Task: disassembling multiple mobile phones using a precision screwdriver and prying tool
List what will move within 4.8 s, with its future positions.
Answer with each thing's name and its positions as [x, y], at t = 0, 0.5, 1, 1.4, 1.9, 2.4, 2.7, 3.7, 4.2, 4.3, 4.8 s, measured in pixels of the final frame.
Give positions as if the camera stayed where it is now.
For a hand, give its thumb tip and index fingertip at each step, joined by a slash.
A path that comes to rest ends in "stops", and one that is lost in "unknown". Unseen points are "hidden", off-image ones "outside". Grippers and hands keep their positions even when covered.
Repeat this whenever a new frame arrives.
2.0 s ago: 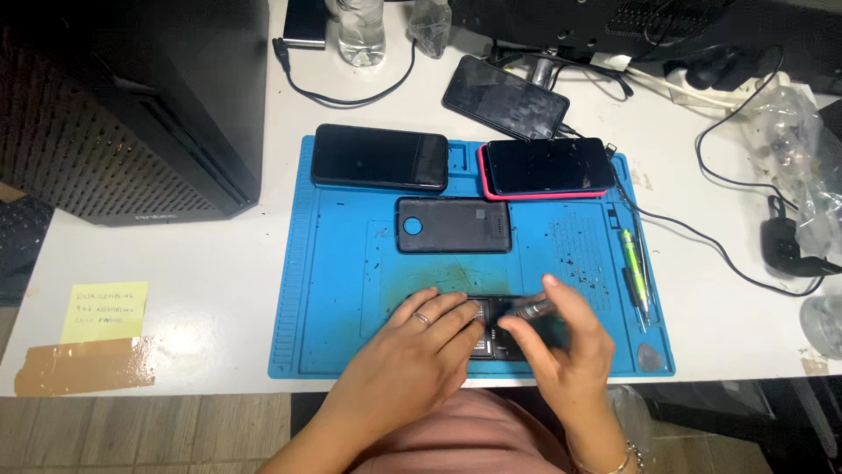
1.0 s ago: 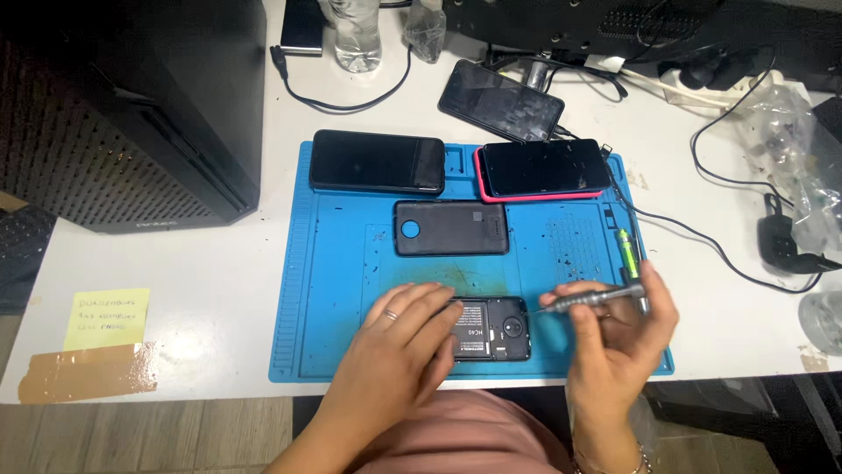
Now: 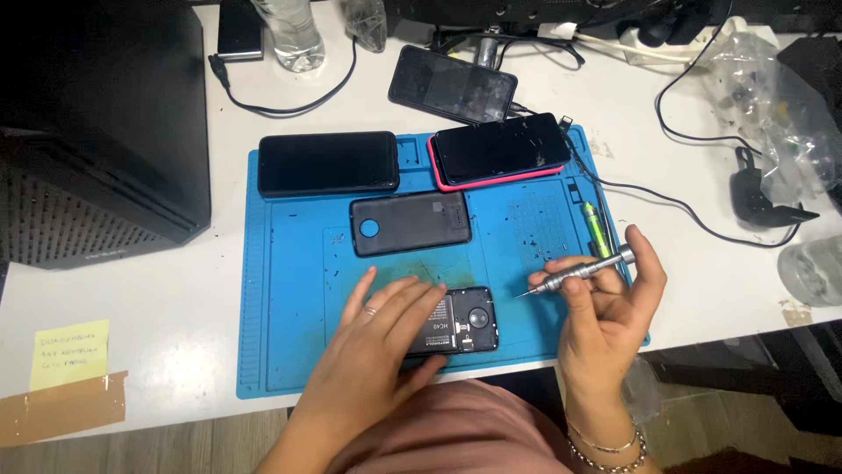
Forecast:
silver precision screwdriver: [576, 273] [585, 276] [552, 265] [517, 281] [542, 303] stops
black Motorola phone: [438, 323] [442, 325] [424, 305] [402, 296] [486, 297] [553, 256] [558, 258] [479, 292] [468, 299] [477, 289] [464, 307]
black phone back cover: [409, 222] [409, 222] [409, 222] [409, 222] [409, 222] [407, 221] [406, 225] [463, 287] [456, 293] [468, 293] hidden
left hand: [445, 357]/[444, 287] [445, 360]/[450, 276] [429, 349]/[381, 249] [405, 318]/[370, 224] [467, 302]/[440, 208] [382, 261]/[375, 253] [376, 261]/[383, 262] [457, 309]/[472, 238] [491, 331]/[455, 233] [489, 319]/[476, 241] [446, 326]/[466, 290]
right hand: [572, 280]/[631, 232] [574, 281]/[634, 236] [539, 283]/[561, 240] [525, 286]/[531, 269] [481, 354]/[494, 286] [558, 309]/[558, 222] [561, 312]/[563, 224] [461, 350]/[482, 275] [463, 341]/[477, 275] [468, 340]/[480, 288] [494, 326]/[522, 238]

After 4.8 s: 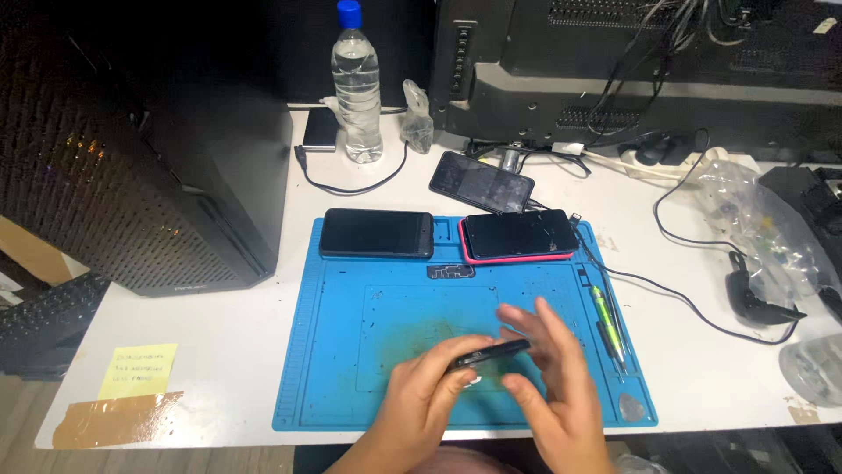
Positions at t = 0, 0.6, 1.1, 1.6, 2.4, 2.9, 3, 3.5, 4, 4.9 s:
black Motorola phone: [487, 355] [471, 372] [471, 369] [448, 356] [487, 341] [493, 350] [477, 352] [464, 349] [461, 351] [458, 344]
left hand: [471, 370]/[489, 342] [468, 382]/[480, 360] [467, 375]/[481, 355] [425, 355]/[438, 331] [467, 369]/[471, 327] [481, 376]/[470, 348] [472, 368]/[465, 358] [454, 369]/[433, 311] [458, 360]/[426, 316] [233, 357]/[379, 280]
right hand: [511, 375]/[536, 304] [482, 380]/[461, 351] [473, 379]/[462, 346] [468, 376]/[466, 345] [486, 371]/[502, 314] [493, 368]/[496, 332] [500, 366]/[505, 327] [484, 392]/[495, 362] [473, 391]/[490, 354] [710, 369]/[570, 281]

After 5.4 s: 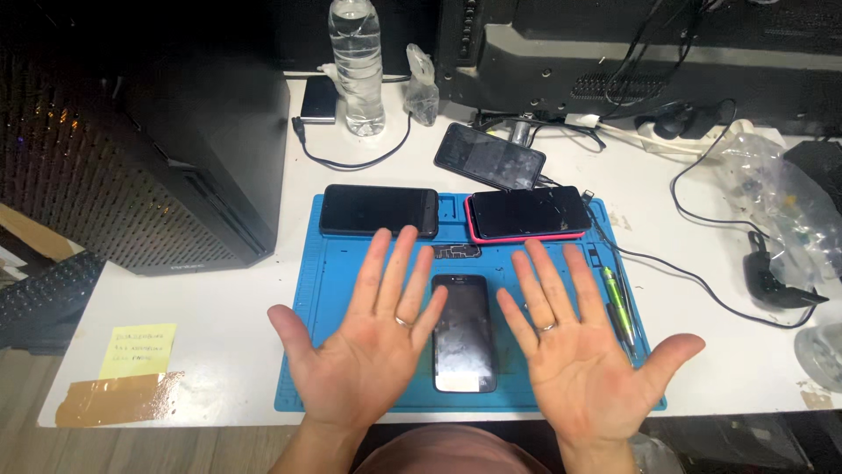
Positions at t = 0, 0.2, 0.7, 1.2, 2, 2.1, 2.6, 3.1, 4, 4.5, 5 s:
black Motorola phone: [463, 333] [463, 333] [463, 333] [463, 333] [463, 333] [463, 333] [463, 333] [467, 321] [408, 196] [409, 198] [383, 193]
left hand: [269, 308]/[388, 232] [414, 337]/[417, 252] [486, 388]/[469, 286] [478, 454]/[411, 359] [543, 438]/[561, 378] [543, 436]/[563, 383] [539, 437]/[548, 413] [507, 349]/[466, 269] [382, 228]/[429, 164] [374, 230]/[425, 176] [448, 246]/[475, 168]
right hand: [701, 340]/[570, 245] [561, 406]/[575, 270] [480, 415]/[492, 280] [763, 403]/[656, 265] [756, 427]/[662, 285] [761, 426]/[665, 286] [753, 434]/[653, 295] [571, 412]/[574, 330] [585, 390]/[571, 323] [570, 382]/[557, 322] [520, 346]/[522, 288]

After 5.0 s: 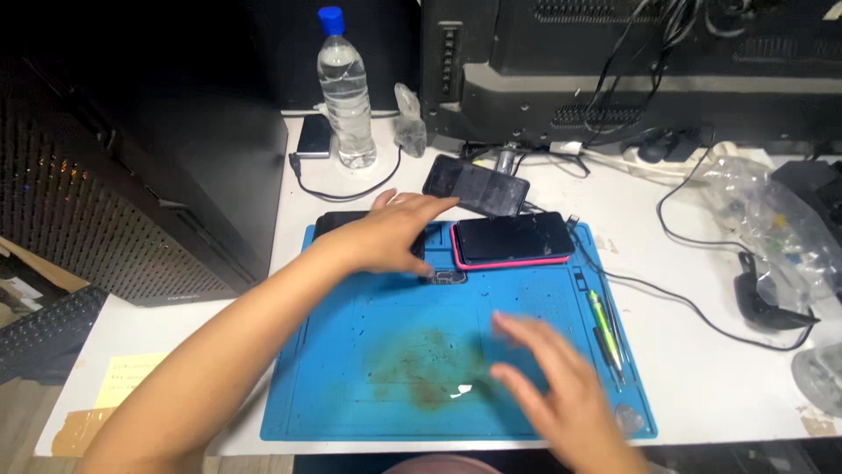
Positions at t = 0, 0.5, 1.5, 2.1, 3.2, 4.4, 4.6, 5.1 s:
phone in pink case: [512, 261] [496, 263] [452, 194] [492, 230] stops
blue phone with cracked screen: [514, 238] [506, 242] [552, 215] [572, 208] [386, 365] [448, 377] stops
small gray prying pick: [630, 420] [630, 420] [630, 420] [630, 420] [611, 407] [518, 408] [489, 392] [478, 391]
left hand: [431, 277]/[456, 201] [483, 278]/[492, 199] [418, 229]/[443, 144] [473, 259]/[473, 182] [390, 371]/[405, 319] [468, 417]/[420, 322] [461, 425]/[423, 322] [466, 425]/[424, 324]
right hand: [494, 376]/[494, 318] [521, 271]/[493, 216] [563, 248]/[551, 188] [577, 248]/[568, 174] [607, 414]/[612, 390] [518, 422]/[518, 418] [501, 394]/[500, 395] [488, 391]/[486, 396]

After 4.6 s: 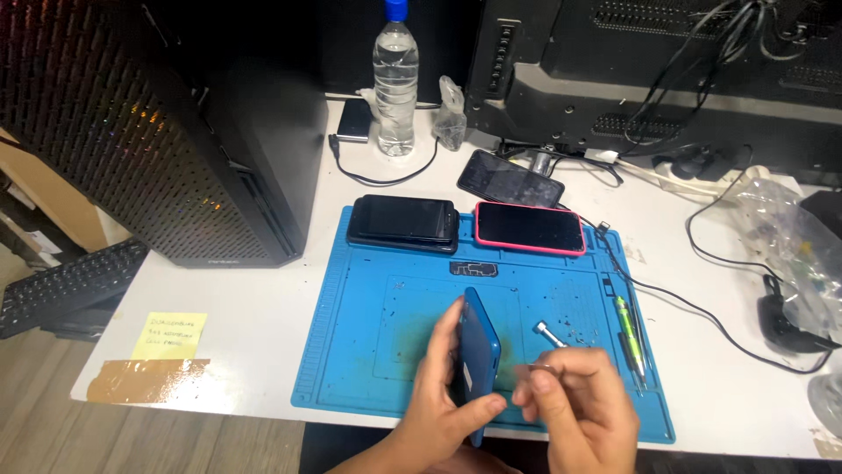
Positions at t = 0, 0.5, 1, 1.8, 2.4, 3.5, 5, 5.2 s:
blue phone with cracked screen: [479, 358] [479, 357] [481, 359] [467, 348] [463, 342] [447, 333] stops
blue phone back cover: [475, 358] [476, 357] [478, 359] [464, 348] [459, 342] [443, 333] stops
small gray prying pick: [524, 373] [513, 370] [514, 373] [488, 382] [487, 424] [503, 410] [474, 405] [477, 401]
left hand: [501, 398]/[463, 301] [504, 400]/[462, 304] [508, 402]/[465, 303] [475, 380]/[447, 294] [500, 386]/[443, 286] [470, 355]/[438, 285] [465, 350]/[439, 284] [466, 347]/[441, 285]
right hand: [539, 374]/[537, 375] [528, 369]/[524, 374] [531, 374]/[530, 377] [493, 387]/[490, 400] [491, 424]/[488, 433] [505, 415]/[498, 419] [482, 415]/[482, 402] [482, 410]/[487, 402]

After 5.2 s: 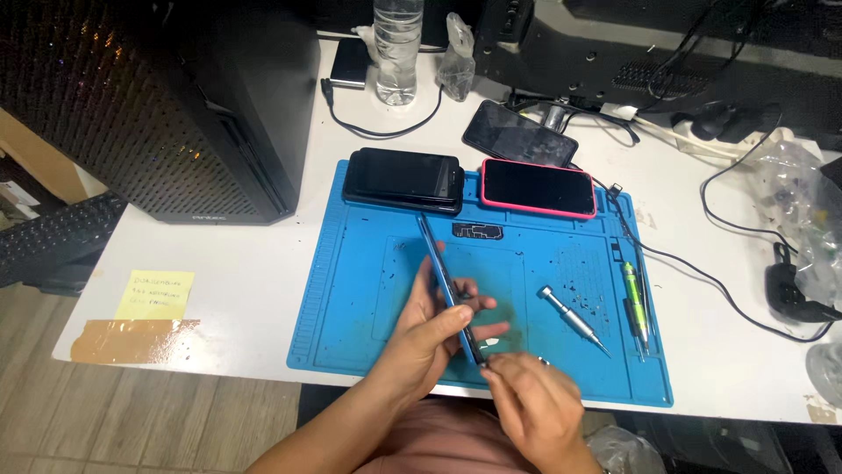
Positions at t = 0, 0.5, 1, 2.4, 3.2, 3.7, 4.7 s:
blue phone with cracked screen: [450, 292] [450, 293] [452, 291] [468, 299] [517, 330] [560, 312] [604, 303]
blue phone back cover: [446, 292] [444, 293] [444, 292] hidden [512, 330] [474, 281] [518, 150]
small gray prying pick: [483, 365] [493, 361] [503, 355] [649, 376] [647, 369] stops
left hand: [471, 310]/[445, 245] [472, 316]/[446, 246] [470, 312]/[453, 248] [495, 324]/[465, 249] [528, 386]/[520, 265] [499, 317]/[480, 241] [510, 184]/[550, 170]
right hand: [486, 374]/[492, 365] [498, 368]/[496, 362] [517, 360]/[511, 355] [652, 378]/[653, 366] [502, 409]/[530, 303] [560, 389]/[562, 304] [602, 362]/[581, 287]

